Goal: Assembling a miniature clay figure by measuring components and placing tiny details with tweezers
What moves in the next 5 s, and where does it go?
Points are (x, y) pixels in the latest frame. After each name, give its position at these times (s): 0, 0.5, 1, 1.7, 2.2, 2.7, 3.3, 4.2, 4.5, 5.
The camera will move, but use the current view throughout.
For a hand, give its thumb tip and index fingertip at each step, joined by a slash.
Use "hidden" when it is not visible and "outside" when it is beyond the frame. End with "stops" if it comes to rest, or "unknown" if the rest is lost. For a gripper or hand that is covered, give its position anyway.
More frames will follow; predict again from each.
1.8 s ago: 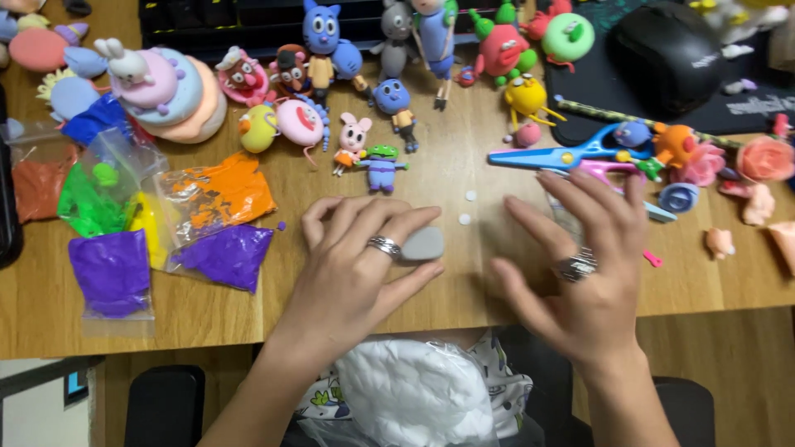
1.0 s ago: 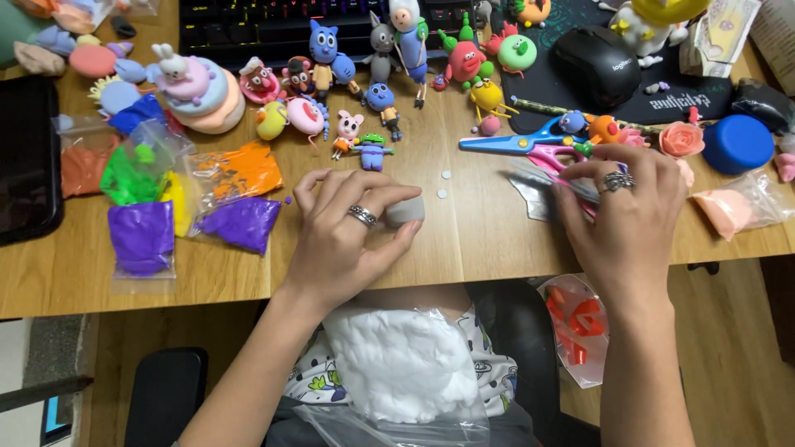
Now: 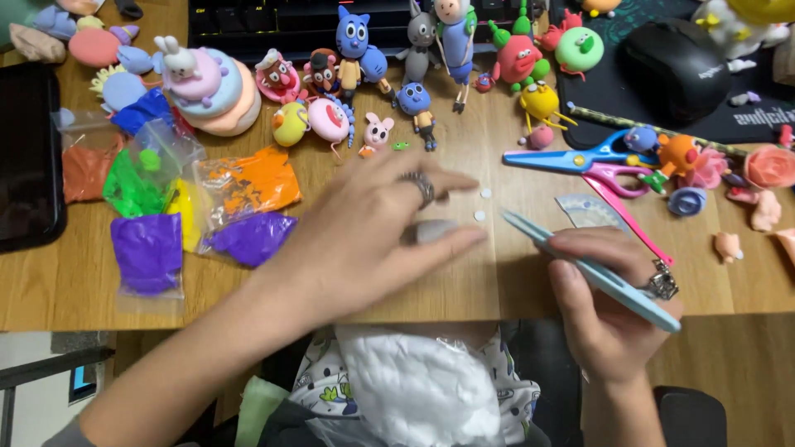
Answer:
light blue tweezers: (591, 271) (559, 187) (543, 191) (587, 52) (611, 33) (621, 3) (606, 59) (594, 66) (594, 71) (584, 124)
yellow clay dog figure: (539, 101) (539, 101) (539, 101) (531, 101) (527, 94) (487, 126) (491, 155) (490, 169) (491, 176) (473, 138)
left hand: (481, 243)/(473, 196) (459, 181)/(451, 182) (465, 172)/(459, 170) (461, 184)/(465, 179) (469, 161)/(476, 108) (463, 146)/(498, 91) (471, 165)/(513, 113) (474, 180)/(516, 122) (476, 191)/(515, 132) (464, 151)/(487, 105)
right hand: (562, 264)/(564, 250) (552, 233)/(543, 229) (545, 230)/(537, 231) (533, 119)/(558, 95) (532, 113)/(567, 97) (569, 139)/(605, 103) (546, 170)/(581, 124) (560, 167)/(587, 119) (562, 168)/(585, 120) (531, 188)/(559, 152)

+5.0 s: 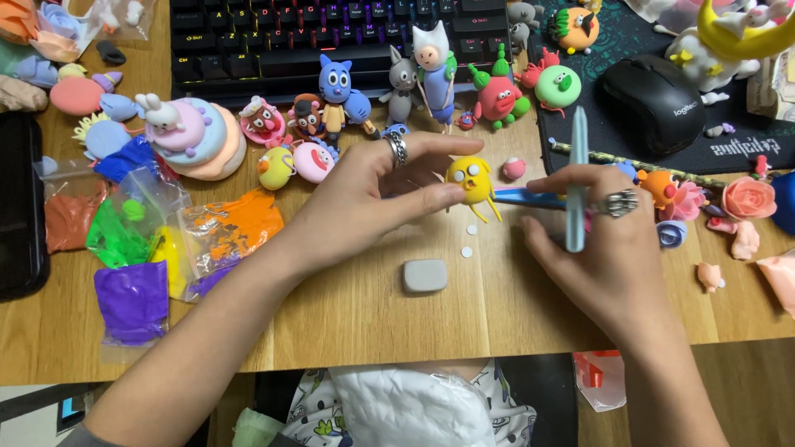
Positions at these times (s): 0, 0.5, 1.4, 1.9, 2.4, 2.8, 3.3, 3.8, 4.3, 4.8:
light blue tweezers: (576, 180) (598, 166) (561, 156) (564, 158) (555, 163) (560, 163) (565, 134) (620, 125) (602, 159) (610, 163)
yellow clay dog figure: (468, 179) (461, 172) (472, 192) (473, 194) (470, 194) (469, 192) (460, 172) (471, 166) (505, 155) (497, 140)
small pink clay ball: (513, 168) (513, 168) (513, 168) (513, 168) (513, 168) (513, 168) (513, 172) (564, 164) stops
left hand: (460, 195)/(482, 149) (454, 185)/(474, 142) (463, 206)/(491, 163) (465, 209)/(493, 164) (465, 208)/(488, 167) (464, 205)/(491, 166) (457, 184)/(469, 151) (468, 173)/(475, 146) (500, 171)/(499, 131) (481, 155)/(480, 118)
right hand: (525, 220)/(552, 186) (544, 204)/(570, 176) (527, 181)/(550, 154) (531, 183)/(549, 160) (503, 193)/(537, 168) (502, 202)/(544, 172) (522, 180)/(546, 146) (568, 161)/(598, 139) (530, 192)/(590, 158) (532, 210)/(602, 167)

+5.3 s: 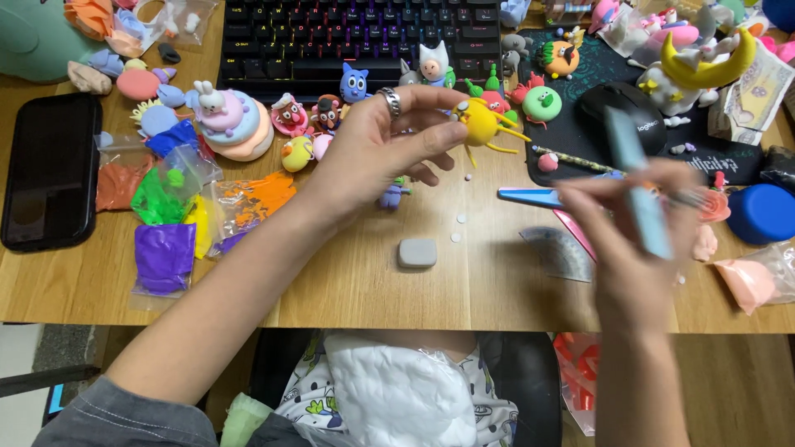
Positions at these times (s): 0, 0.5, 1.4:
light blue tweezers: (637, 183) (652, 155) (673, 114)
yellow clay dog figure: (477, 122) (437, 135) (488, 160)
left hand: (461, 133)/(464, 107) (438, 147)/(440, 119) (481, 162)/(479, 150)
right hand: (575, 192)/(642, 180) (584, 214)/(637, 191) (616, 142)/(627, 137)

